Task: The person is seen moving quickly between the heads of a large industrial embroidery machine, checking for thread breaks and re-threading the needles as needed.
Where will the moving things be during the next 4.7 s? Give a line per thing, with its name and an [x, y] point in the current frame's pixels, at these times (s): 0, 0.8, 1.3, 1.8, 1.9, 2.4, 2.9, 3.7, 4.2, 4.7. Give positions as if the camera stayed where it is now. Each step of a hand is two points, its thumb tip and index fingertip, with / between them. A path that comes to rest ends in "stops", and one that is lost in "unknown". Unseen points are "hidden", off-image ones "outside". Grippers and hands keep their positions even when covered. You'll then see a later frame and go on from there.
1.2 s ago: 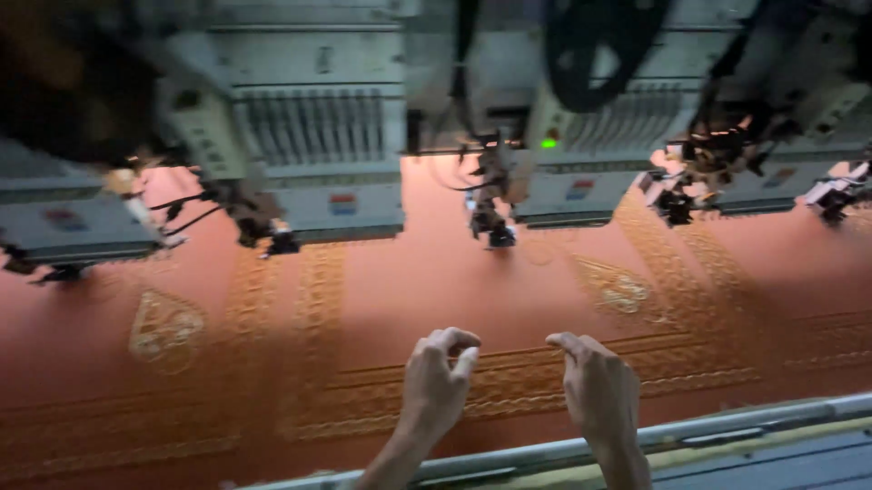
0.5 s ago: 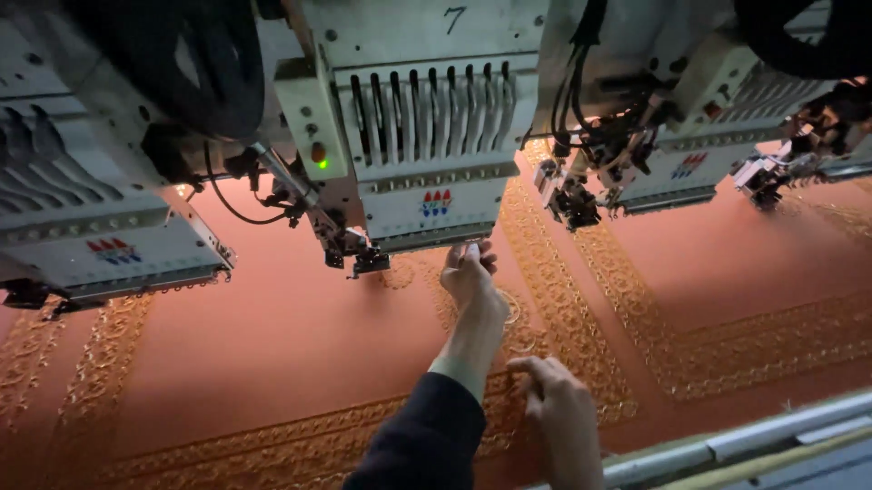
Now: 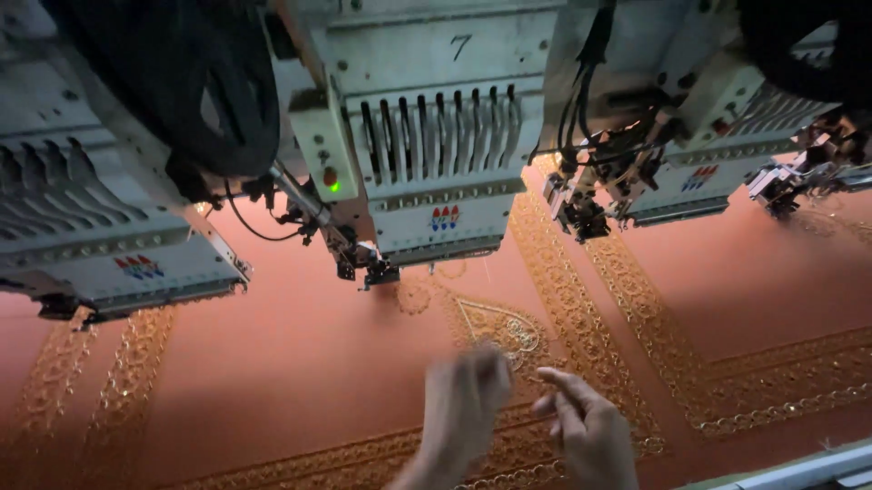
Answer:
thin embroidery thread: [486, 293] [481, 241] hidden hidden hidden hidden hidden hidden hidden hidden
left hand: [499, 371]/[502, 391] [490, 235]/[486, 238] outside outside unknown
right hand: [555, 392]/[534, 371] [539, 408]/[512, 408] [559, 444]/[546, 453] unknown

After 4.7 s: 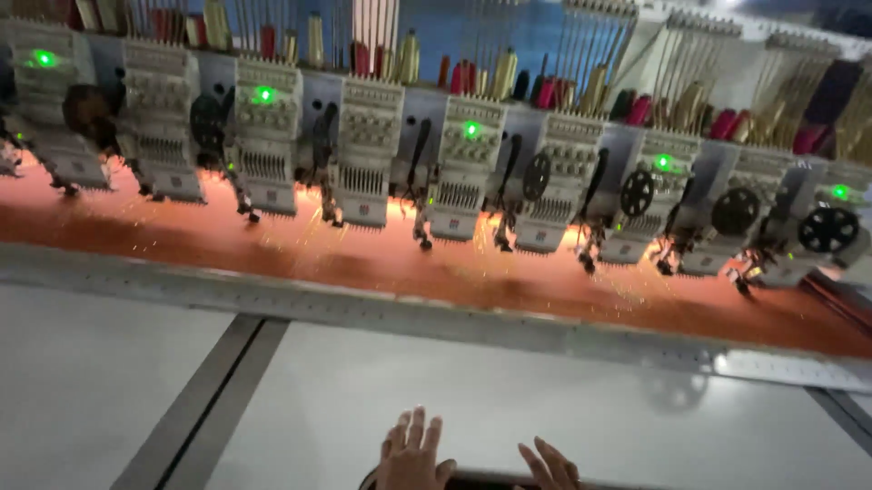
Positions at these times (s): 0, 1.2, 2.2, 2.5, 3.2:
thin embroidery thread: hidden [450, 268] [451, 260] [455, 258] [456, 247]
left hand: [452, 464]/[437, 418] [448, 276]/[453, 276] [446, 275]/[449, 281] [449, 290]/[449, 293] [452, 253]/[454, 252]
right hand: [512, 482]/[522, 448] [447, 336]/[457, 310] [476, 321]/[478, 314] [458, 327]/[451, 320] [454, 304]/[451, 314]

